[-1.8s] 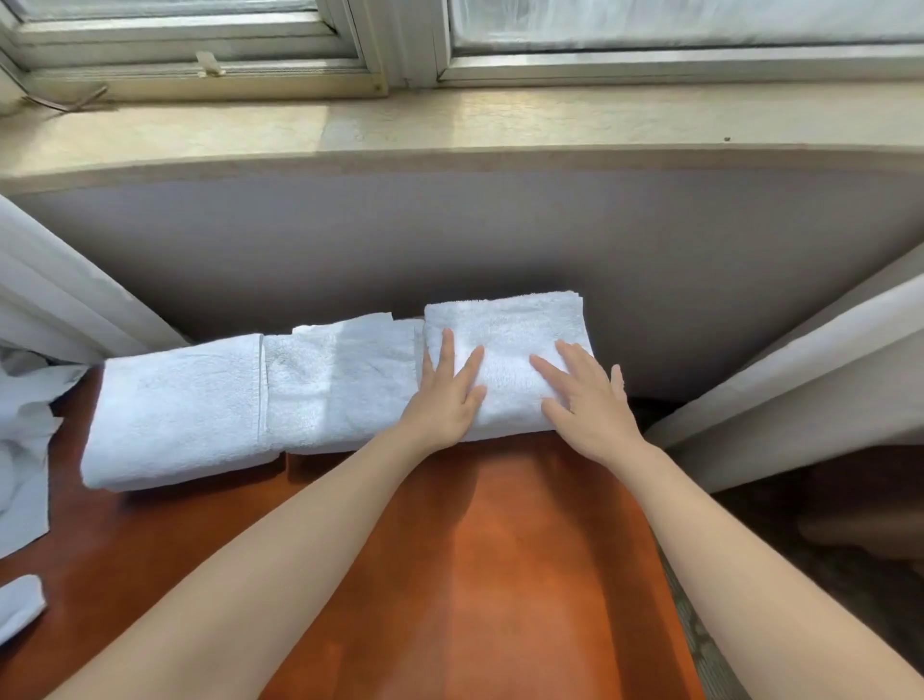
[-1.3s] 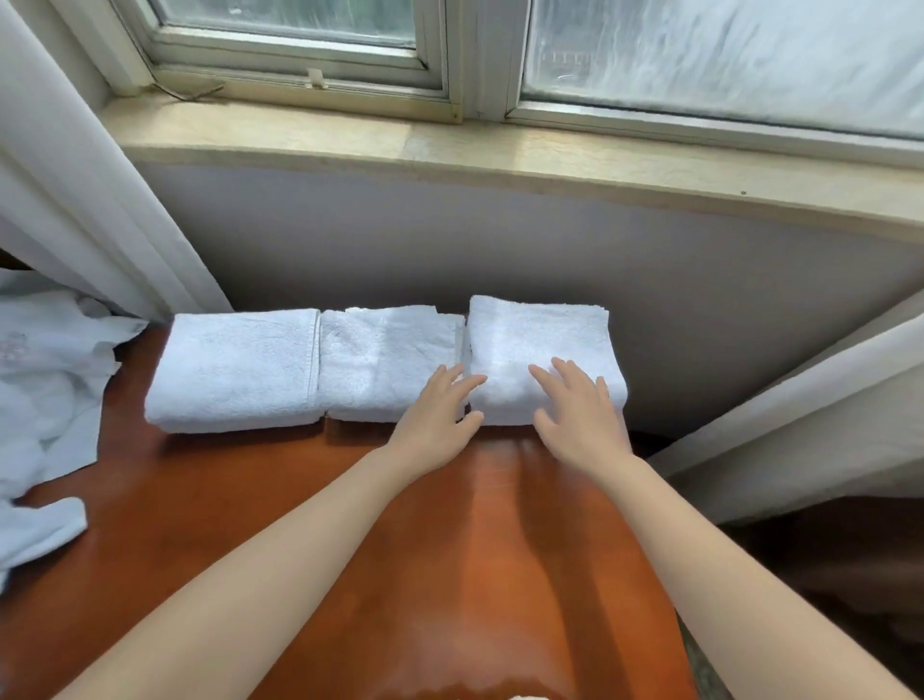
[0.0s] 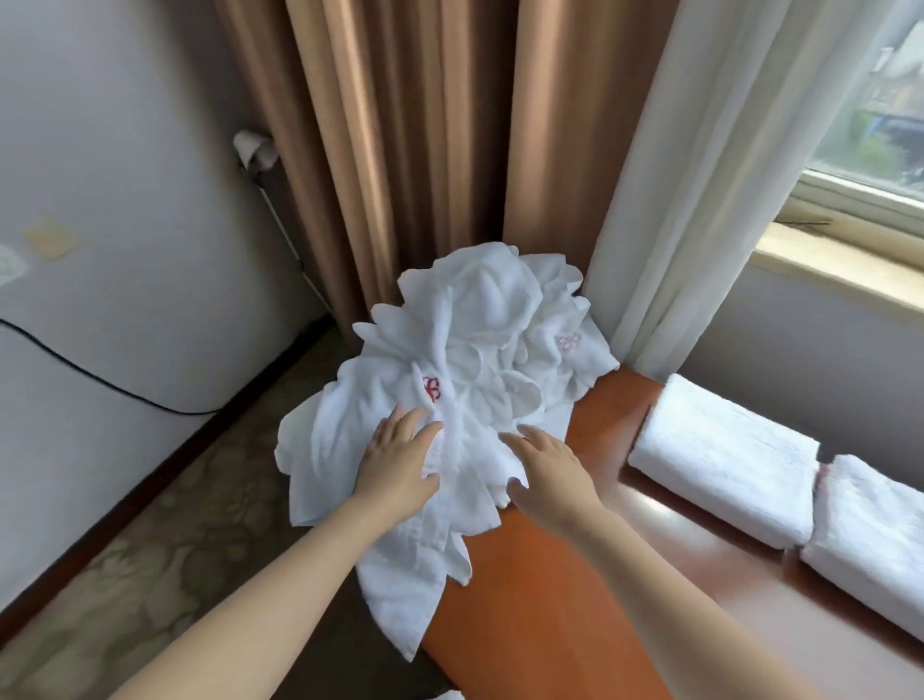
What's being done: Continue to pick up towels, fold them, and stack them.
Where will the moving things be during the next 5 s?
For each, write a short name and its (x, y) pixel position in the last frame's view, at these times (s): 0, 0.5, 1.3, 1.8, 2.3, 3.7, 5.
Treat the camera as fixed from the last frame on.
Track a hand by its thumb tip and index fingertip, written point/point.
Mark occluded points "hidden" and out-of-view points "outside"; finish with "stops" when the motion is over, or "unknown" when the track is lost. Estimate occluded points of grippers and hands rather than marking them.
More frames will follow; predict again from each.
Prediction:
white towel with red logo: (404, 455) (393, 458) (398, 420) (403, 392) (396, 310) (810, 611) outside
left hand: (437, 466)/(438, 413) (435, 455)/(421, 409) (444, 352)/(433, 362) (434, 246)/(456, 210) (455, 54)/(449, 62) outside/(893, 484) outside
right hand: (512, 475)/(501, 427) (444, 432)/(455, 401) (467, 349)/(455, 346) (459, 248)/(441, 234) (438, 240)/(442, 229) outside outside

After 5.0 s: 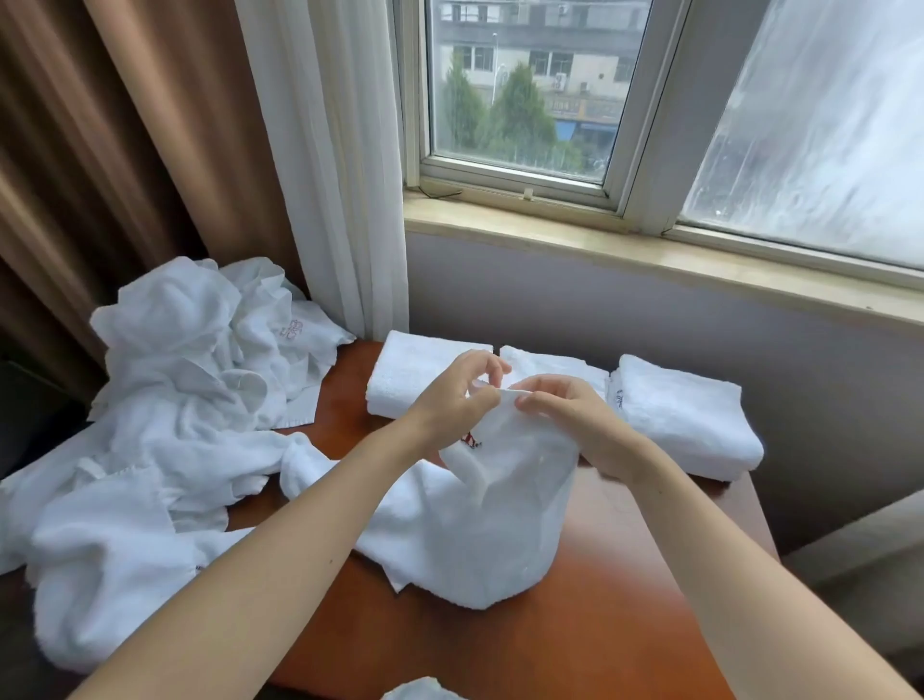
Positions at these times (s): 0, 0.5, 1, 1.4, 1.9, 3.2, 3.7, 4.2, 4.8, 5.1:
white towel with red logo: (476, 512) (465, 486) (471, 477) (462, 457) (531, 476) (521, 502) (474, 512) (494, 508) (483, 498) (468, 507)
left hand: (496, 392)/(505, 389) (427, 339)/(427, 339) (511, 351)/(507, 369) (409, 304)/(413, 332) (506, 361)/(519, 349) (498, 395)/(491, 404) (441, 381)/(436, 388) (466, 373)/(462, 383) (423, 404)/(413, 388) (429, 431)/(440, 417)
right hand: (516, 400)/(501, 401) (521, 421)/(526, 436) (522, 360)/(519, 372) (515, 399)/(520, 414) (519, 358)/(513, 372) (527, 416)/(543, 430) (535, 453)/(531, 449) (519, 447)/(537, 449) (537, 420)/(529, 407) (508, 432)/(502, 433)

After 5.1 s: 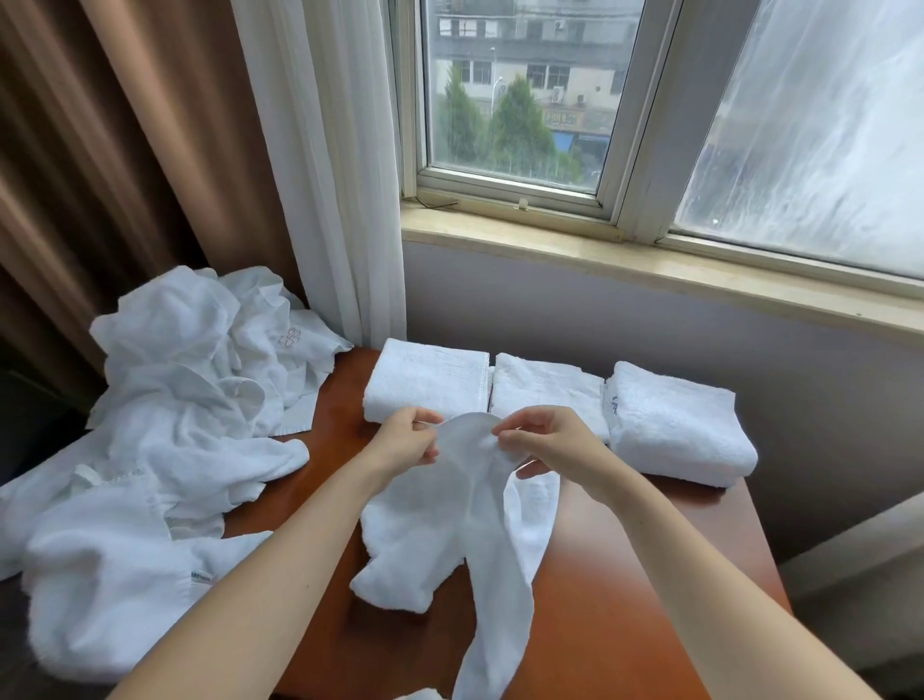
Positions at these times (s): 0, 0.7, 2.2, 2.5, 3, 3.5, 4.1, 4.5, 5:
white towel with red logo: (462, 512) (461, 536) (478, 460) (499, 437) (507, 431) (456, 444) (436, 438) (428, 404) (440, 383)
left hand: (424, 437)/(436, 423) (440, 503)/(440, 480) (474, 303)/(496, 302) (514, 294)/(522, 271) (474, 223)/(496, 232) (374, 279)/(387, 285) (295, 300)/(304, 300) (275, 275)/(285, 277) (283, 254)/(292, 257)
right hand: (502, 437)/(495, 438) (508, 490)/(494, 478) (492, 312)/(503, 312) (508, 276)/(530, 279) (532, 281)/(551, 305) (499, 439)/(532, 450) (560, 372)/(568, 372) (576, 333)/(598, 341) (610, 291)/(616, 283)

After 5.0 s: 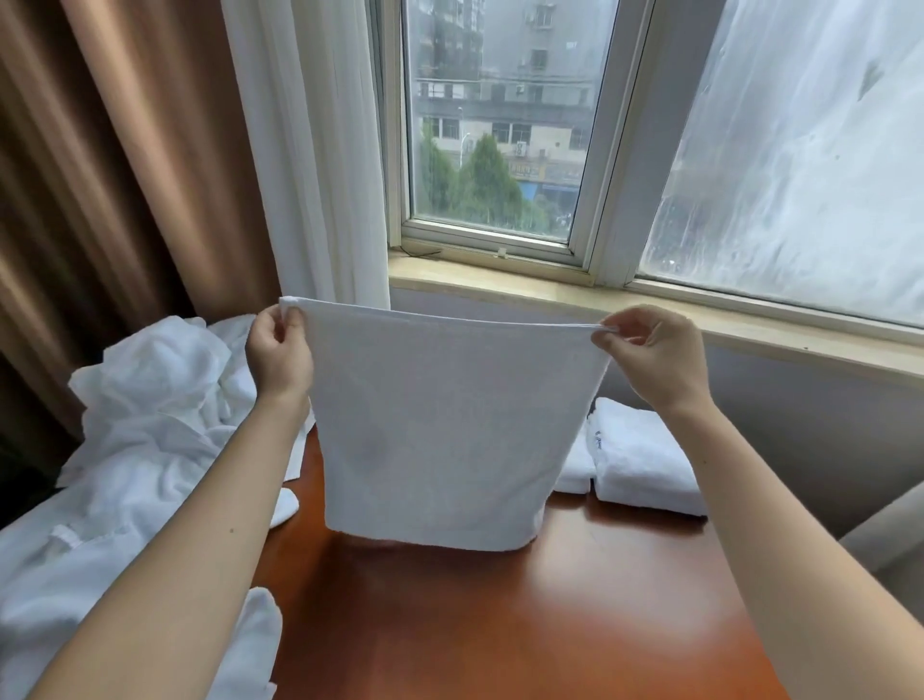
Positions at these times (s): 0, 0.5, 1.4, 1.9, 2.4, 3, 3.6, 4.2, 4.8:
white towel with red logo: (440, 426) (464, 402) (461, 423) (462, 598) (465, 602) (473, 598) (473, 599) (459, 613) (464, 663)
left hand: (288, 307)/(295, 310) (301, 293)/(306, 295) (285, 349)/(299, 365) (313, 528)/(323, 539) (341, 521)/(346, 526) (362, 514)/(360, 519) (377, 532)/(363, 510) (428, 583)/(420, 555) (440, 604)/(472, 574)
right hand: (592, 336)/(597, 328) (620, 299)/(620, 293) (624, 330)/(615, 331) (588, 521)/(576, 518) (585, 539)/(576, 538) (579, 531)/(574, 535) (566, 539)/(582, 523) (523, 590)/(501, 598) (531, 684)/outside

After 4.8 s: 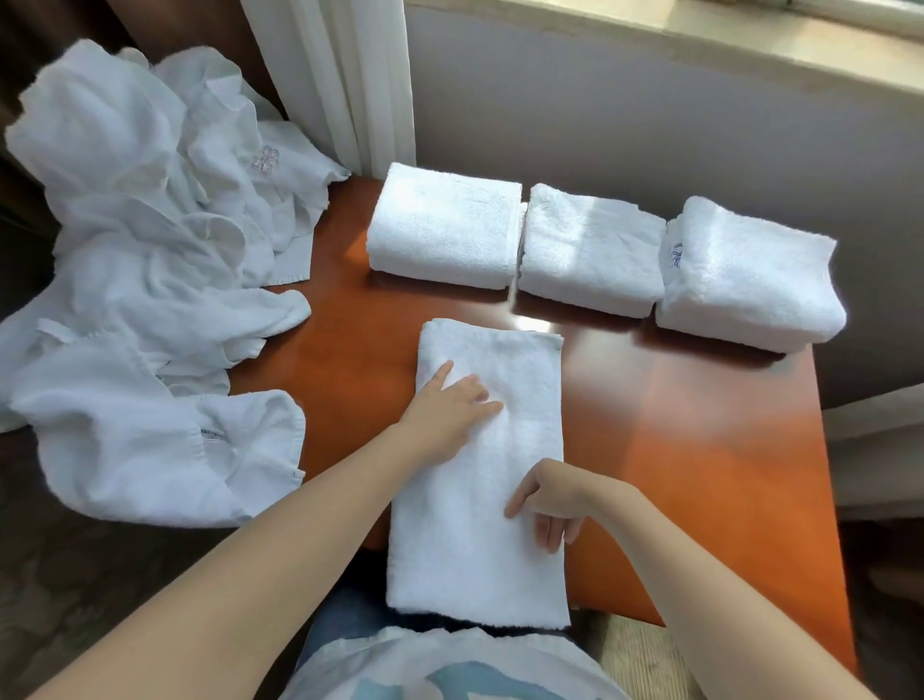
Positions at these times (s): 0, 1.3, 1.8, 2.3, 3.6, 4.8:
white towel with red logo: (484, 473) (489, 415) (490, 413) (489, 420) (489, 420) (500, 346)
left hand: (462, 420)/(499, 395) (463, 313)/(438, 274) (455, 421)/(413, 361) (456, 502)/(420, 448) (408, 518)/(412, 511) (447, 263)/(445, 284)
right hand: (550, 499)/(511, 522) (505, 395)/(511, 321) (520, 446)/(512, 400) (498, 550)/(503, 513) (547, 534)/(532, 525) (573, 304)/(567, 311)

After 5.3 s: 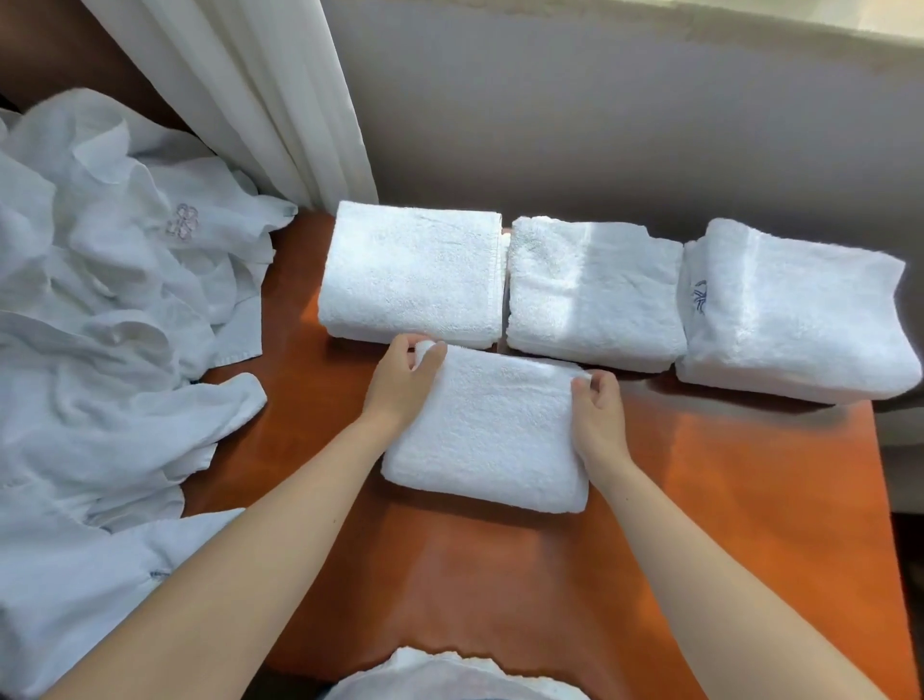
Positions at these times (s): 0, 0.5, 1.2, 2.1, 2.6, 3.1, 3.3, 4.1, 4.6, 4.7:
white towel with red logo: (494, 427) (490, 419) (488, 431) (492, 444) (493, 456) (495, 463) (495, 470) (571, 452) (832, 334) (871, 320)
left hand: (441, 341)/(431, 348) (431, 367)/(414, 343) (423, 418)/(400, 412) (429, 439)/(395, 434) (438, 473)/(444, 422) (441, 471)/(446, 412) (435, 483)/(449, 421) (500, 455)/(520, 382) (729, 339)/(781, 247) (769, 319)/(822, 225)
right hand: (579, 377)/(573, 380) (545, 395)/(566, 388) (548, 443)/(569, 462) (558, 454)/(585, 437) (560, 492)/(553, 431) (555, 516)/(580, 416) (550, 522)/(572, 421) (652, 500)/(632, 427) outside outside

